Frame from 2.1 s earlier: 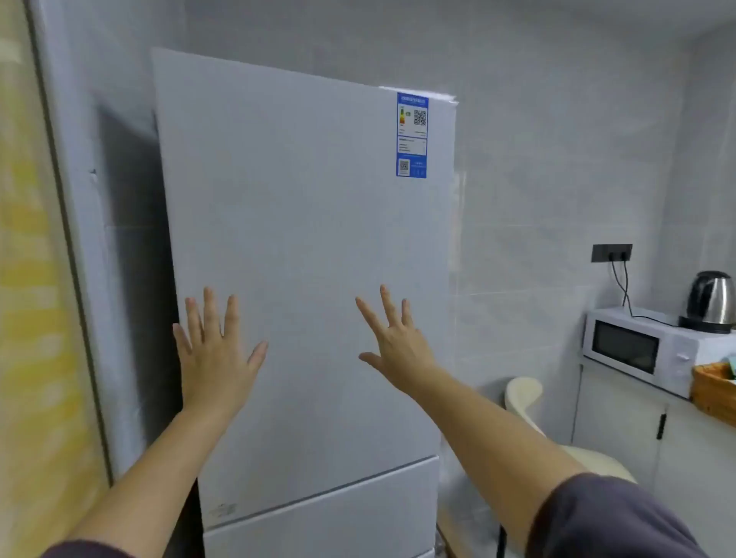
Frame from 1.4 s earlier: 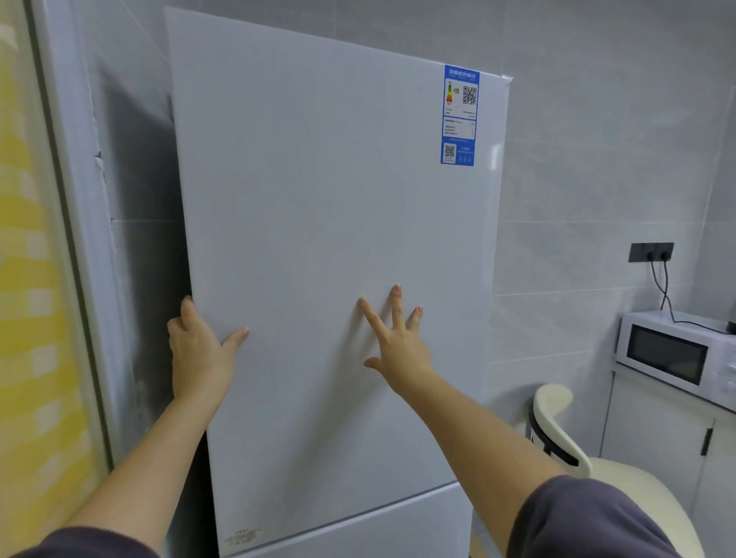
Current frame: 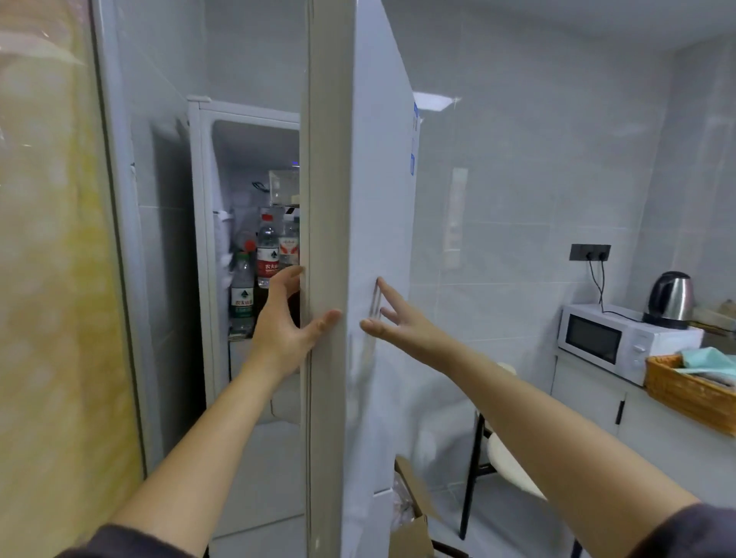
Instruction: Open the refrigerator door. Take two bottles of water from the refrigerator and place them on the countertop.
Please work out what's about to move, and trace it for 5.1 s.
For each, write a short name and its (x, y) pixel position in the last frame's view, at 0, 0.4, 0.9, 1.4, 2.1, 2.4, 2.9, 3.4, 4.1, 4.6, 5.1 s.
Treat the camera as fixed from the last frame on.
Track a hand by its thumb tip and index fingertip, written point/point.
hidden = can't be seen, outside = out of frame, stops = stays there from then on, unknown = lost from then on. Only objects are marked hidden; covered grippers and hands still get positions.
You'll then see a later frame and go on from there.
white upper refrigerator door: (366, 282) (417, 286) (460, 290) (485, 281) (478, 269) (475, 269) (476, 271) (456, 275) stops
left hand: (340, 312)/(308, 267) (381, 351)/(379, 336) (454, 395)/(443, 410) (549, 393)/(539, 391) (563, 365)/(549, 365) (563, 366)/(549, 366) (559, 370)/(543, 358) (480, 351)/(455, 332) (297, 326)/(288, 308) (269, 306)/(257, 294) (251, 268)/(240, 250)
right hand: (360, 323)/(377, 277) (444, 325)/(434, 288) (564, 324)/(553, 339) (635, 354)/(626, 352) (630, 337)/(619, 336) (631, 338)/(619, 341) (634, 338)/(634, 328) (544, 346)/(547, 310) (352, 323)/(350, 297) (314, 319)/(311, 296) (303, 304)/(303, 282)

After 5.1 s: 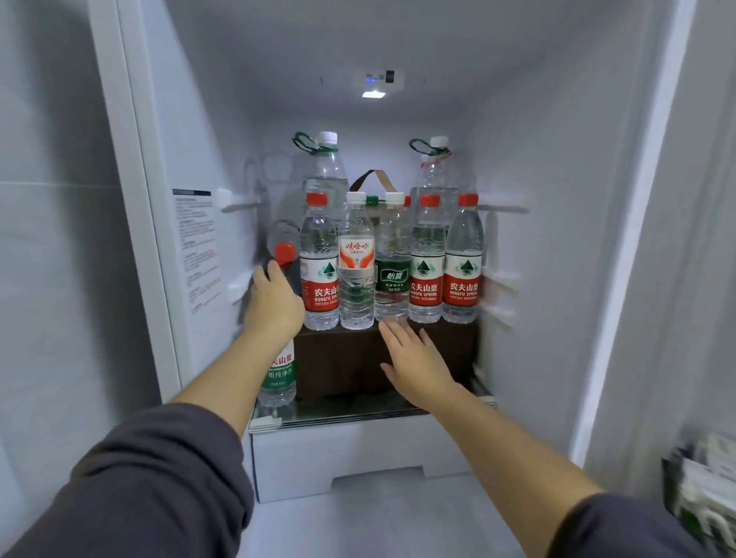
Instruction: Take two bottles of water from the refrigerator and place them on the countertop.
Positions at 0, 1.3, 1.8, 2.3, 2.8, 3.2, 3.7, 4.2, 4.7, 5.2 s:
green-capped water bottle: (277, 349) (353, 355) (388, 346) (441, 341) stops
red-capped water bottle: (284, 243) (284, 243) (284, 243) (284, 243) (286, 239) (288, 229) (278, 210) (332, 302) (362, 346) (363, 348)
left hand: (290, 296)/(270, 262) (348, 297)/(343, 291) (304, 379)/(306, 324) (304, 381)/(307, 324) (296, 264)/(268, 238) (274, 247)/(276, 228) (295, 184)/(282, 167) (352, 241)/(341, 240) (372, 287)/(364, 286) (384, 313)/(352, 299)
right hand: (383, 360)/(382, 317) (342, 393)/(352, 366) (373, 380)/(384, 357) (423, 373)/(440, 353) (433, 286)/(441, 277) (433, 286)/(443, 277) (431, 286)/(439, 280) (433, 288)/(443, 282) (430, 288)/(438, 280) (415, 314)/(445, 288)

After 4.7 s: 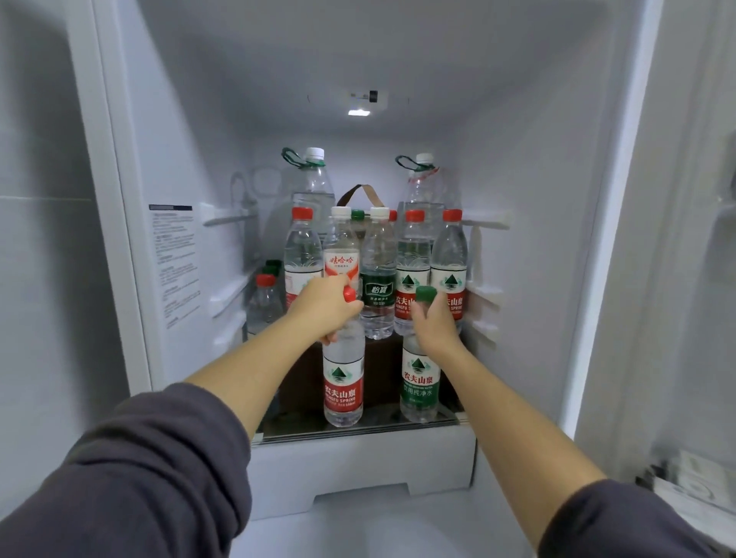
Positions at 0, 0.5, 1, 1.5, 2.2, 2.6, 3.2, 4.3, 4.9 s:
green-capped water bottle: (421, 358) (420, 359) (419, 358) (422, 357) (493, 446) outside hidden hidden hidden
red-capped water bottle: (344, 361) (347, 363) (350, 360) (355, 362) (396, 424) outside hidden hidden hidden
left hand: (355, 301)/(348, 300) (367, 327)/(336, 313) (371, 390)/(332, 368) (374, 397)/(347, 374) (424, 473)/(396, 434) outside unknown
right hand: (414, 302)/(422, 294) (399, 328)/(429, 302) (396, 370)/(429, 345) (394, 396)/(427, 362) (445, 500)/(484, 454) outside unknown

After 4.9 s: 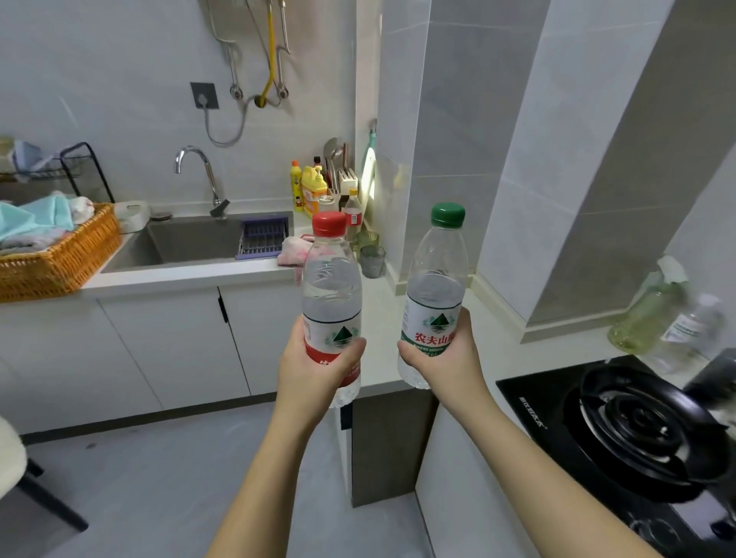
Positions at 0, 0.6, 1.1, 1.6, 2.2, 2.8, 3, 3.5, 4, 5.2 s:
green-capped water bottle: (434, 299) (449, 290) (444, 306) (444, 308) (457, 302) (470, 287) (471, 288) (475, 282) (478, 272) (474, 264)
red-capped water bottle: (331, 311) (382, 284) (398, 294) (404, 297) (418, 293) (438, 282) (439, 284) (445, 278) (452, 274) (452, 273)
left hand: (365, 341)/(337, 316) (396, 312)/(382, 294) (407, 314)/(398, 295) (414, 316)/(404, 296) (423, 317)/(416, 299) (443, 301)/(435, 289) (441, 306)/(431, 295) (444, 300)/(432, 294) (450, 295)/(439, 291) (440, 297)/(422, 286)
right hand: (397, 345)/(431, 308) (426, 320)/(450, 300) (426, 325)/(443, 310) (426, 325)/(442, 313) (439, 321)/(454, 312) (453, 305)/(465, 295) (454, 309)/(469, 301) (462, 304)/(474, 300) (465, 295)/(479, 293) (463, 299)/(481, 285)

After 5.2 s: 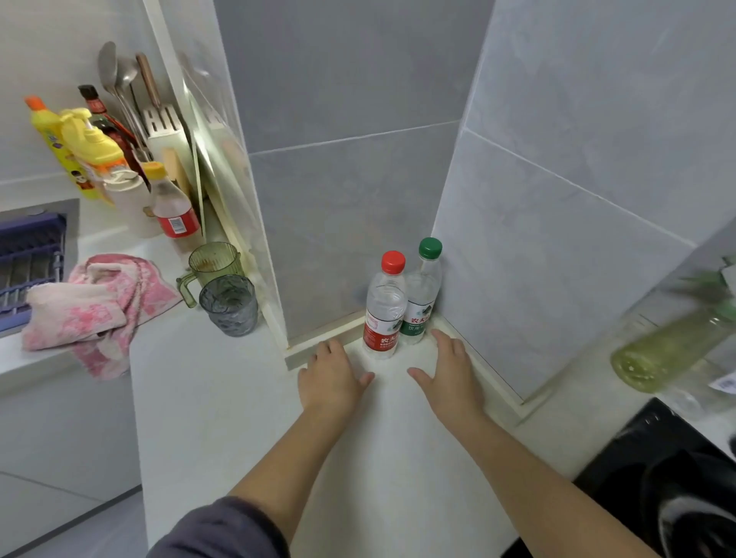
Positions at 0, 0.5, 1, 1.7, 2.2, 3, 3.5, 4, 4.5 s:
left hand: (370, 370)/(335, 349) (328, 489)/(266, 396) outside unknown
right hand: (411, 367)/(435, 330) (372, 460)/(402, 383) outside unknown

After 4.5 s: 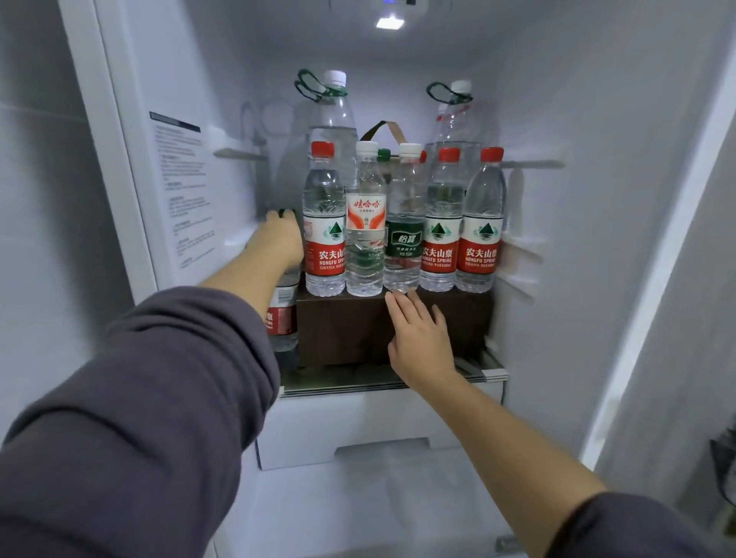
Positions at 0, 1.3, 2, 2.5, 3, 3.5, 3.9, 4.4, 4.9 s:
red-capped water bottle: (282, 293) (314, 314) (341, 320) (347, 319) (431, 311) stops
green-capped water bottle: (280, 269) (280, 269) (280, 269) (280, 269) (280, 269) (280, 269) (294, 267) (286, 279) (320, 302)
left hand: (287, 255)/(282, 217) (327, 233)/(314, 234) (334, 284)/(319, 281) (289, 337)/(300, 284) (294, 331)/(301, 295) (287, 249)/(283, 227) (301, 229)/(292, 225) (281, 253)/(278, 227) (327, 216)/(314, 219)
right hand: (393, 336)/(392, 289) (392, 332)/(389, 286) (358, 349)/(382, 308) (326, 350)/(350, 321) (408, 340)/(438, 316) (423, 255)/(427, 266) stops

